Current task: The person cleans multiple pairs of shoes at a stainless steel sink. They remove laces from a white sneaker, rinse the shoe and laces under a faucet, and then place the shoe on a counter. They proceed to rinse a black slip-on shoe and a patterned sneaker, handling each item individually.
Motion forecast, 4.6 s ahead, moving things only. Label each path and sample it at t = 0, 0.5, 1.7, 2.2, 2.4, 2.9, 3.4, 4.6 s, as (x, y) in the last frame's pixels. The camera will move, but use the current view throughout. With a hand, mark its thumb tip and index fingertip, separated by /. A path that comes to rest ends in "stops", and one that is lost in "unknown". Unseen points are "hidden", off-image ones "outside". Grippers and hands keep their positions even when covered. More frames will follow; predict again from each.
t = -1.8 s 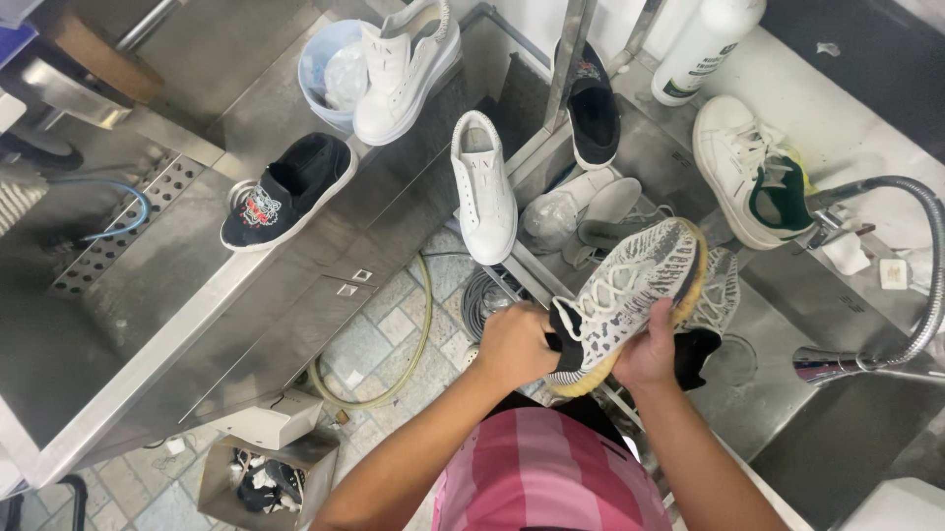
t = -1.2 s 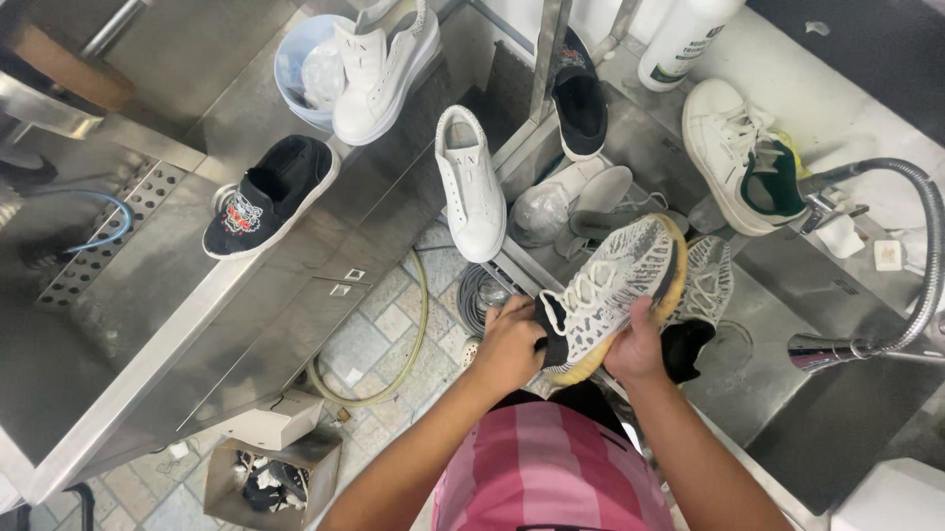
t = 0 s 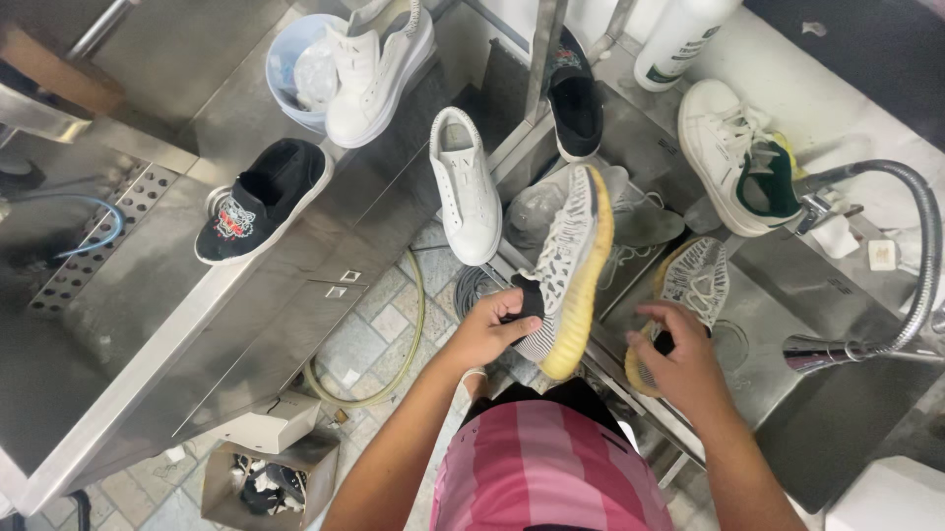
patterned knit sneaker with yellow sole: (567, 273) (547, 268) (566, 273) (302, 376) (43, 410) (41, 330) (97, 364) hidden
patterned knit sneaker with yellow sole: (684, 302) (675, 310) (614, 307) (382, 430) (142, 409) (109, 304) (159, 351) (134, 323)
black slip-on shoe with tiger embroidery: (264, 201) (264, 201) (264, 201) (264, 201) (264, 201) (264, 201) (264, 201) (537, 261)
left hand: (541, 323)/(540, 318) (560, 328)/(545, 322) (575, 338)/(560, 334) (285, 490)/(293, 471) (66, 496)/(70, 480) (74, 340)/(72, 342) (135, 383)/(126, 381) (457, 333)/(443, 252)
right hand: (630, 340)/(641, 312) (643, 380)/(667, 373) (621, 387)/(634, 347) (578, 362)/(572, 352) (505, 368)/(498, 362) (353, 291)/(342, 277) (299, 239)/(281, 213) (533, 297)/(535, 290)

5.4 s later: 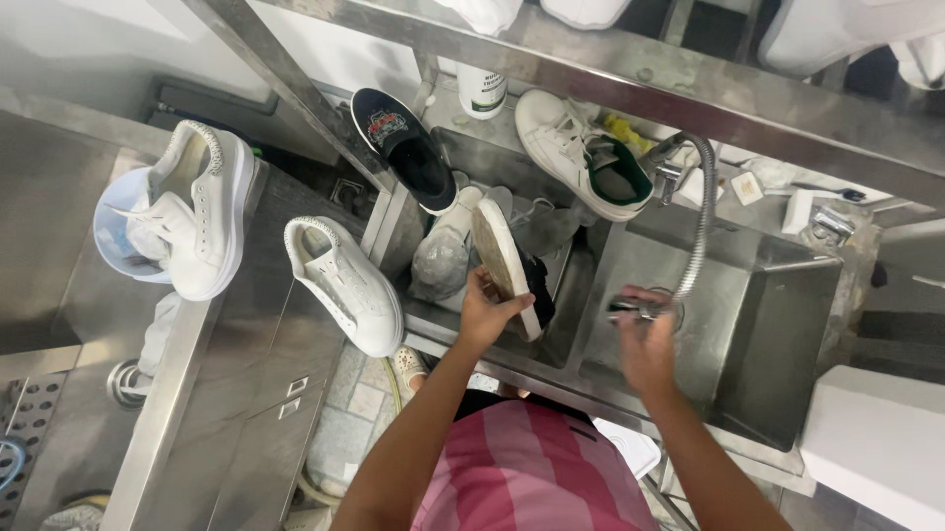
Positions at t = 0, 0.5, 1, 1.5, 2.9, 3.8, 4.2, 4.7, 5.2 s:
black slip-on shoe with tiger embroidery: (512, 270) (498, 275) (505, 278) (503, 290) (520, 302) (520, 274) (517, 289) (541, 279) (569, 279)
chrome flexible faucet sprayer: (664, 305) (548, 255) stops
left hand: (528, 300)/(494, 271) (517, 298)/(473, 267) (509, 290)/(473, 263) (482, 271)/(498, 278) (496, 257)/(502, 250) (508, 277)/(491, 242) (496, 243)/(511, 244) (506, 287)/(493, 259) (488, 265)/(496, 273)
right hand: (622, 313)/(638, 293) (592, 262)/(581, 237) (631, 274)/(652, 246) (522, 310)/(521, 300) (529, 285)/(525, 280) (537, 276)/(533, 265) (531, 280)/(525, 267) (602, 264)/(587, 256) (641, 277)/(621, 268)

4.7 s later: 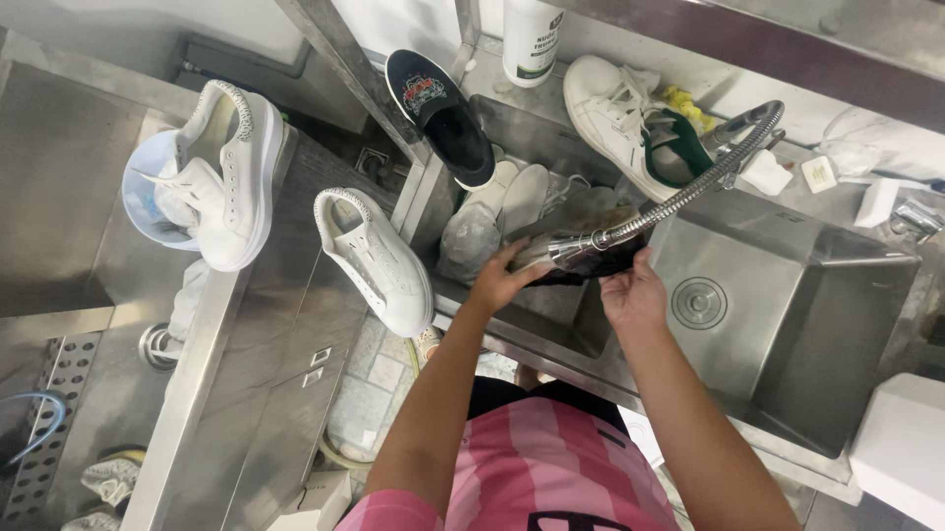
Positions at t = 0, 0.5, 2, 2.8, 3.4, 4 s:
black slip-on shoe with tiger embroidery: (579, 258) (609, 259) (589, 297) (488, 266) (468, 260) (515, 267)
chrome flexible faucet sprayer: (598, 240) (598, 240) (598, 240) (600, 247) (599, 245) (632, 219)
left hand: (544, 269)/(530, 238) (523, 242)/(530, 251) (538, 232)/(539, 237) (486, 228)/(439, 220) (487, 231)/(438, 219) (528, 242)/(486, 219)
right hand: (648, 246)/(631, 237) (691, 261)/(669, 251) (606, 360)/(639, 324) (535, 234)/(539, 223) (549, 269)/(537, 223) (565, 241)/(582, 205)

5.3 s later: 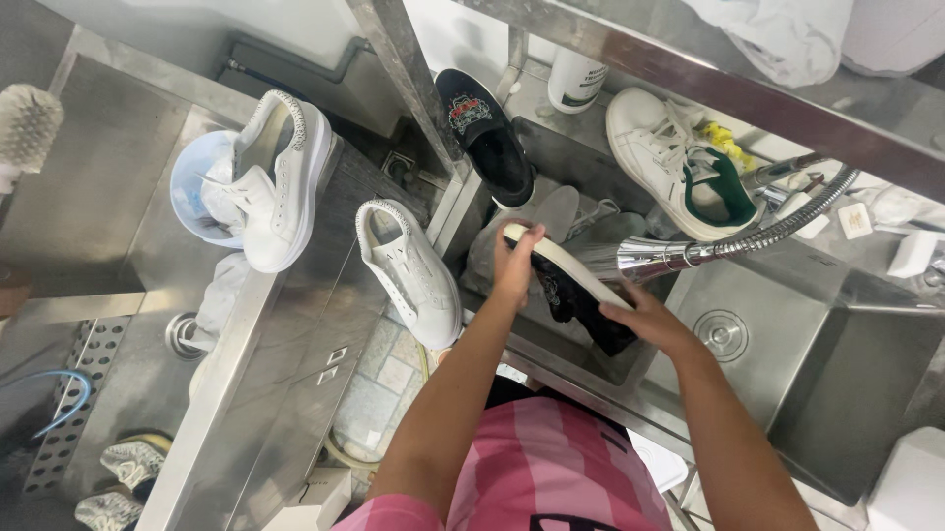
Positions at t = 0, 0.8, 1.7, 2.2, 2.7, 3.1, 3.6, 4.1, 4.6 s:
black slip-on shoe with tiger embroidery: (573, 291) (580, 261) (589, 267) (613, 307) (534, 266) (448, 276) (195, 380) (207, 374) (172, 387)
black slip-on shoe with tiger embroidery: (484, 137) (484, 137) (484, 137) (484, 137) (484, 137) (484, 137) (484, 137) (464, 102) (540, 170)
left hand: (539, 230)/(530, 224) (527, 232)/(561, 230) (581, 244)/(598, 257) (600, 286)/(597, 278) (556, 295)/(494, 269) (456, 307)/(387, 289) (185, 374)/(135, 390) (177, 375)/(161, 375) (126, 417)/(109, 402)
right hand: (602, 307)/(606, 285) (607, 316)/(637, 280) (594, 305)/(607, 295) (626, 374)/(657, 373) (605, 308)/(604, 291) (590, 219)/(585, 227) (552, 216)/(555, 215) (493, 172)/(510, 137) (574, 219)/(582, 212)

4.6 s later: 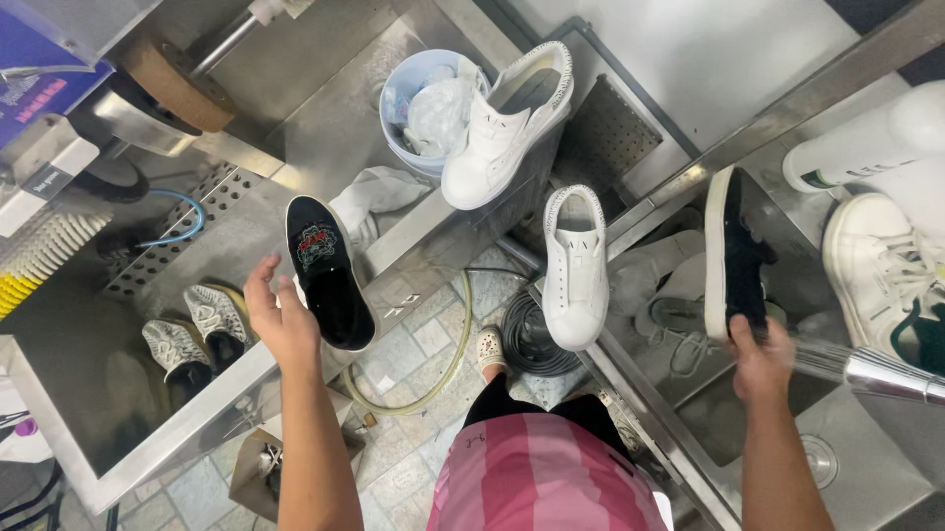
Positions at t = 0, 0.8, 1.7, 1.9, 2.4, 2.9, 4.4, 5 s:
black slip-on shoe with tiger embroidery: (737, 258) (725, 323) (746, 329) (753, 339) (731, 371) (753, 371) (734, 364) (725, 368)
left hand: (285, 280)/(277, 259) (333, 279)/(331, 271) (440, 301)/(443, 297) (652, 367)/(646, 359) (759, 350)/(752, 334) (722, 365)/(715, 341) (725, 337)/(700, 311) (710, 302)/(696, 317)
right hand: (737, 317)/(745, 314) (759, 346)/(733, 345) (737, 345)/(762, 340) (745, 354)/(766, 349) (760, 367)/(755, 361) (817, 395)/(813, 377) (745, 403)/(746, 387) (726, 423)/(727, 408)

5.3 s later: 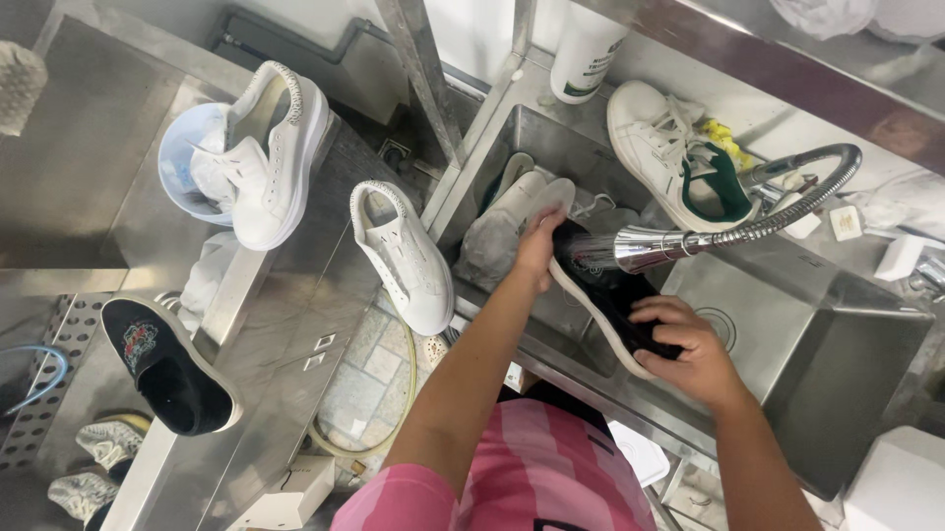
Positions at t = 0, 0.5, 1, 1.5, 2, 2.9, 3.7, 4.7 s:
black slip-on shoe with tiger embroidery: (170, 367) (170, 367) (170, 367) (170, 367) (170, 367) (170, 367) (162, 365) (578, 265)
black slip-on shoe with tiger embroidery: (611, 298) (581, 283) (536, 243) (557, 257) (551, 256) (584, 274) (582, 225) (552, 224)
left hand: (559, 211)/(562, 205) (512, 201)/(536, 199) (530, 214)/(521, 201) (573, 235)/(543, 216) (561, 201)/(528, 190) (537, 202)/(529, 192) (231, 396)/(196, 399) (544, 317)/(541, 299)
right hand: (639, 355)/(663, 351) (617, 320)/(625, 293) (555, 235)/(551, 220) (598, 254)/(575, 250) (552, 279)/(570, 231) (629, 309)/(624, 292) (589, 276)/(599, 261) (611, 250)/(560, 253)

